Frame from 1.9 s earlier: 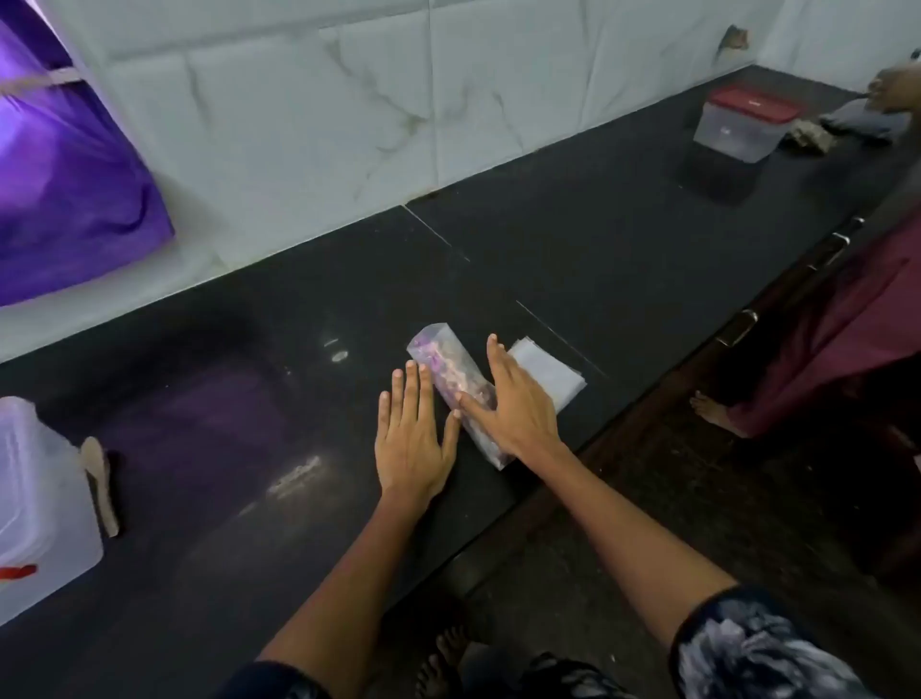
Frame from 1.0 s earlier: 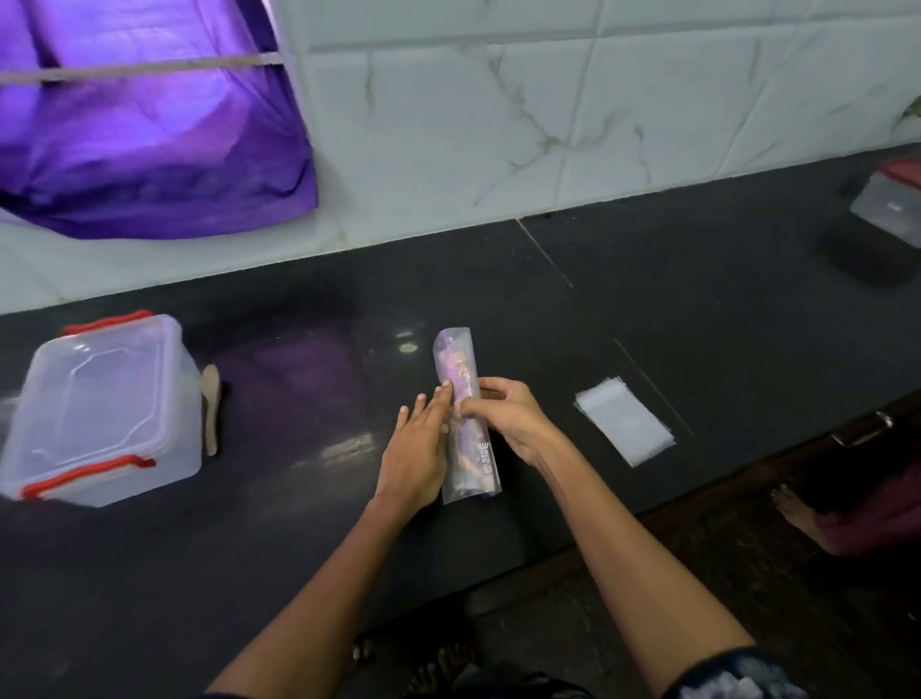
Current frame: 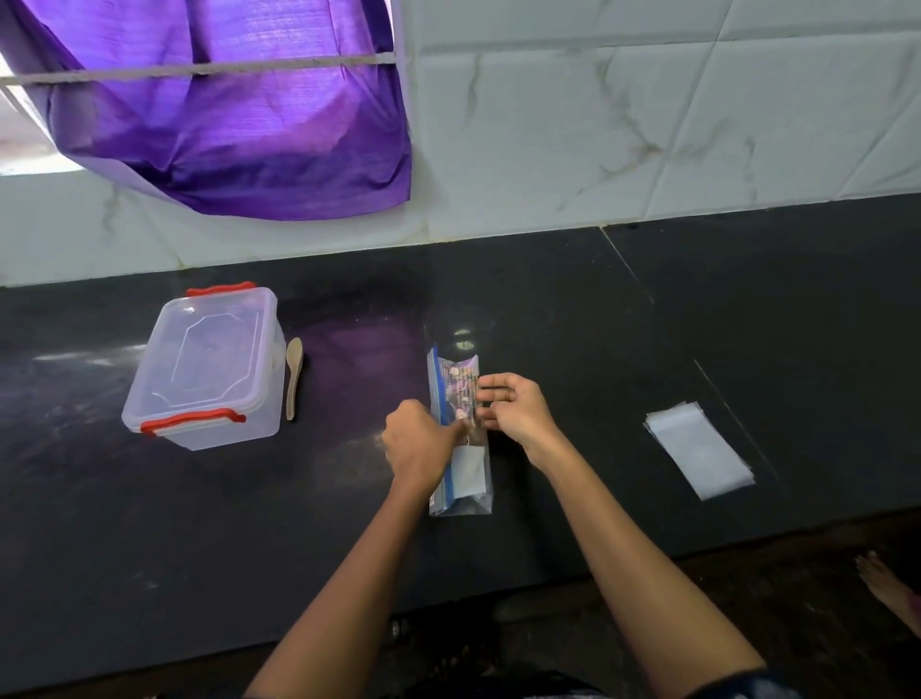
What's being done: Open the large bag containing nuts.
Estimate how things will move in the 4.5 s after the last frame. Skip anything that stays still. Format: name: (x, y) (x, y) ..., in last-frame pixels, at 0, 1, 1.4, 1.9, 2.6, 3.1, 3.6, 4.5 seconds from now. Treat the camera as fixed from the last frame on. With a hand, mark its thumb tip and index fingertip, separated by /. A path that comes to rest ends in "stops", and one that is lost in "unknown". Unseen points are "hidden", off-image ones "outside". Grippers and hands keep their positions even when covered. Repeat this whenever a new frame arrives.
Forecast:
large zip bag of nuts: (460, 432) (482, 409) (472, 385) (480, 421) (470, 402) (469, 398) (458, 390) (457, 379)
left hand: (466, 417)/(434, 431) (481, 337)/(475, 340) (509, 314)/(495, 333) (478, 335)/(461, 331) (478, 302)/(478, 305) (471, 287)/(469, 316) (439, 284)/(437, 308) (412, 313)/(429, 309)
right hand: (498, 410)/(478, 387) (462, 316)/(466, 340) (497, 309)/(486, 321) (489, 330)/(481, 342) (458, 275)/(461, 304) (466, 294)/(466, 301) (474, 288)/(473, 304) (494, 306)/(483, 308)

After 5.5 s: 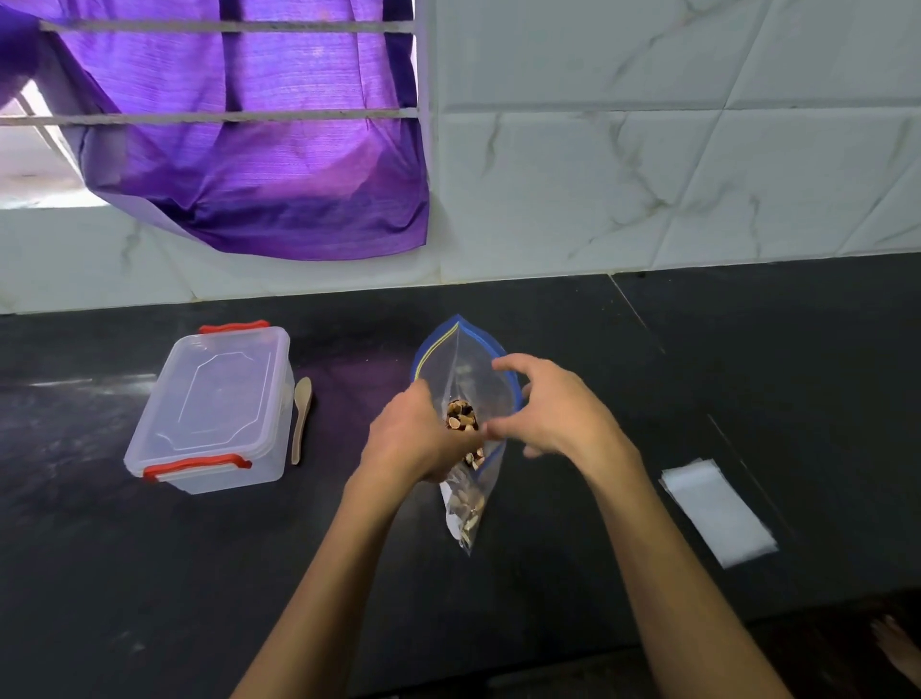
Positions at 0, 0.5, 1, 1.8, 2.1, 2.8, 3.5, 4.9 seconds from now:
left hand: (478, 438)/(431, 396) (435, 416)/(432, 379) (465, 328)/(462, 325) (430, 334)/(422, 358) (423, 344)/(432, 356) (425, 331)/(429, 336) (412, 376)/(382, 411) (447, 459)/(465, 453)
right hand: (485, 425)/(492, 357) (514, 390)/(529, 352) (469, 332)/(469, 342) (505, 347)/(500, 354) (520, 362)/(510, 370) (467, 349)/(468, 360) (525, 385)/(537, 398) (493, 462)/(477, 472)

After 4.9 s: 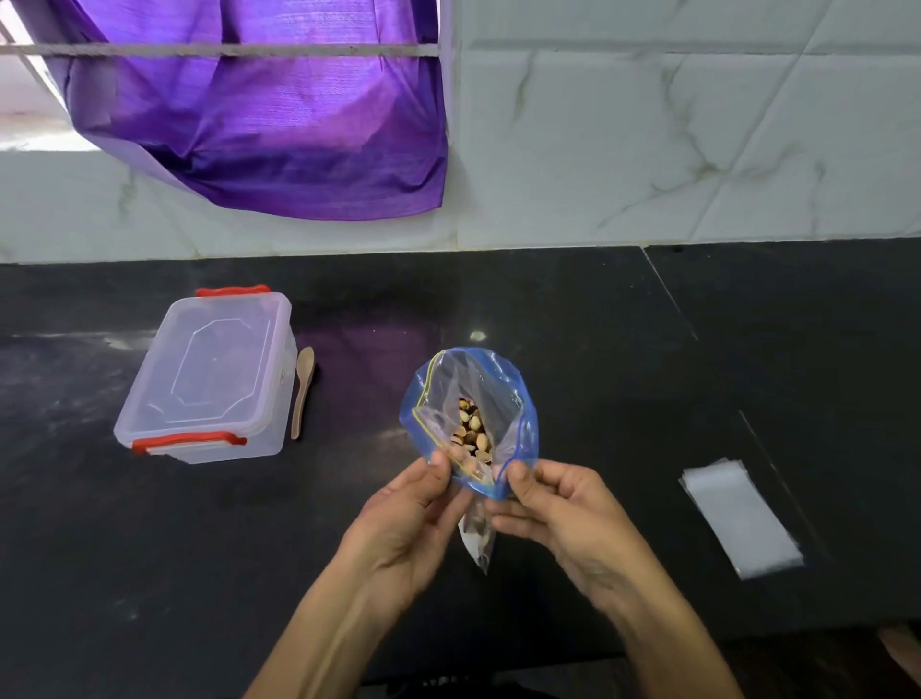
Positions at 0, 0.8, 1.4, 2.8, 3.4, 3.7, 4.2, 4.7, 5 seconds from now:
large zip bag of nuts: (471, 440) (467, 460) (476, 467) (477, 462) (487, 460) (477, 469) (474, 466) (471, 482) (477, 474)
left hand: (450, 455)/(470, 450) (464, 515)/(473, 504) (476, 516)/(483, 508) (456, 387)/(452, 384) (468, 396)/(466, 410) (454, 369)/(438, 426) (419, 442)/(432, 453) (428, 415)/(437, 432) (443, 434)/(460, 446)
right hand: (500, 463)/(482, 472) (497, 521)/(529, 515) (482, 525)/(479, 510) (513, 384)/(504, 408) (496, 375)/(486, 402) (504, 396)/(530, 409) (509, 436)/(501, 435) (501, 427)/(502, 458) (477, 438)/(498, 428)

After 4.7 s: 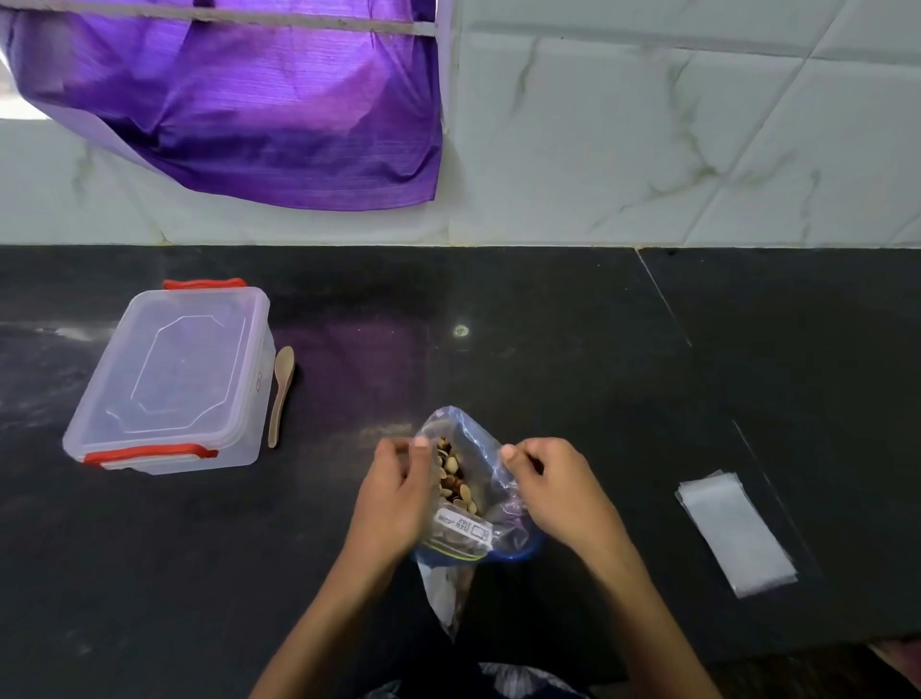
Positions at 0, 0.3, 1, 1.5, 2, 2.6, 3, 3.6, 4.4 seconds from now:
large zip bag of nuts: (466, 502) (472, 492) (475, 493) (477, 488) (479, 488) (453, 499) (443, 500) (450, 508) (464, 511)
left hand: (421, 428)/(429, 446) (436, 447)/(454, 462) (456, 430)/(406, 456) (464, 475)/(420, 499) (466, 511)/(452, 511) (467, 474)/(403, 525) (445, 536)/(437, 541) (412, 494)/(467, 524) (420, 434)/(440, 466)
right hand: (498, 442)/(499, 475) (473, 454)/(494, 442) (522, 440)/(533, 479) (499, 495)/(494, 531) (497, 506)/(479, 521) (502, 515)/(481, 536) (488, 524)/(464, 539) (474, 549)/(454, 529) (478, 427)/(471, 468)

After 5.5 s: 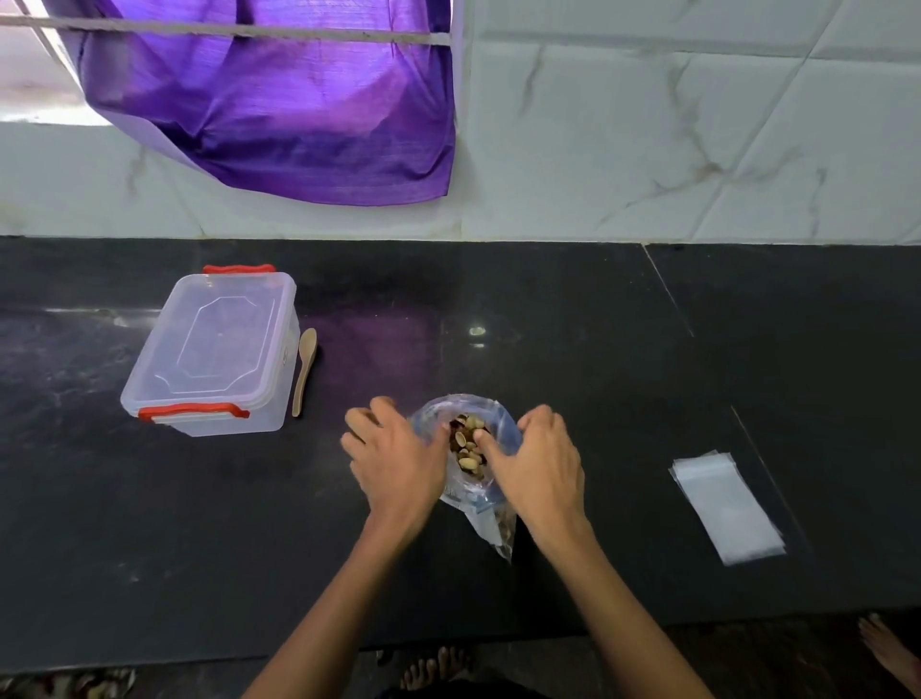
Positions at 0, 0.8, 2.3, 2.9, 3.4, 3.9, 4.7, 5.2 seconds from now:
large zip bag of nuts: (469, 464) (472, 454) (471, 462) (479, 462) (478, 469) (481, 474) (479, 478) (571, 429)
left hand: (448, 416)/(392, 407) (439, 416)/(435, 443) (450, 456)/(481, 444) (475, 517)/(485, 512) (465, 523)/(468, 508) (439, 458)/(463, 467) (437, 439)/(454, 457) (532, 386)/(539, 409)
right hand: (480, 429)/(518, 421) (522, 443)/(520, 429) (489, 491)/(501, 441) (503, 504)/(510, 451) (510, 515)/(515, 459) (525, 453)/(511, 471) (521, 441)/(509, 470) (626, 405)/(607, 432)

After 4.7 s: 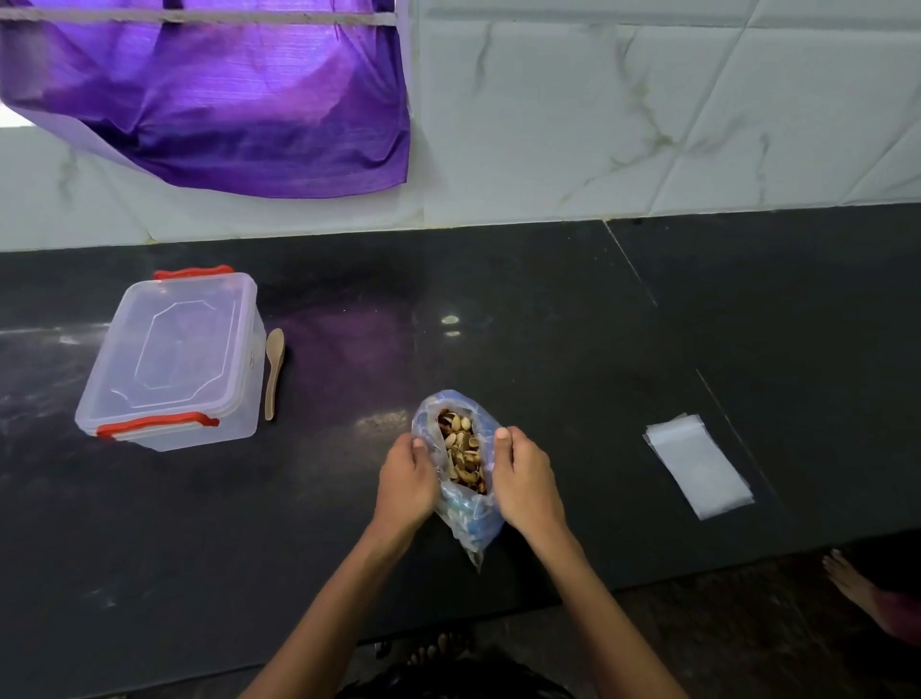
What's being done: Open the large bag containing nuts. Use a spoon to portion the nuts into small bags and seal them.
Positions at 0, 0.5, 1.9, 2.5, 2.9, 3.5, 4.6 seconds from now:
large zip bag of nuts: (460, 464) (549, 405) (560, 416) stops
wooden spoon: (273, 372) (273, 372) (269, 370) (413, 360) (620, 396) (606, 417) (605, 420)
left hand: (416, 430)/(435, 446) (505, 368)/(514, 391) (211, 438)/(210, 415) (363, 381)/(336, 344) (487, 397)/(465, 353) (530, 404)/(507, 358) (671, 434)/(661, 378)
right hand: (499, 424)/(490, 453) (597, 378)/(581, 406) (258, 390)/(291, 386) (433, 366)/(431, 373) (646, 378)/(642, 392) (611, 390)/(627, 395) (700, 451)/(718, 455)

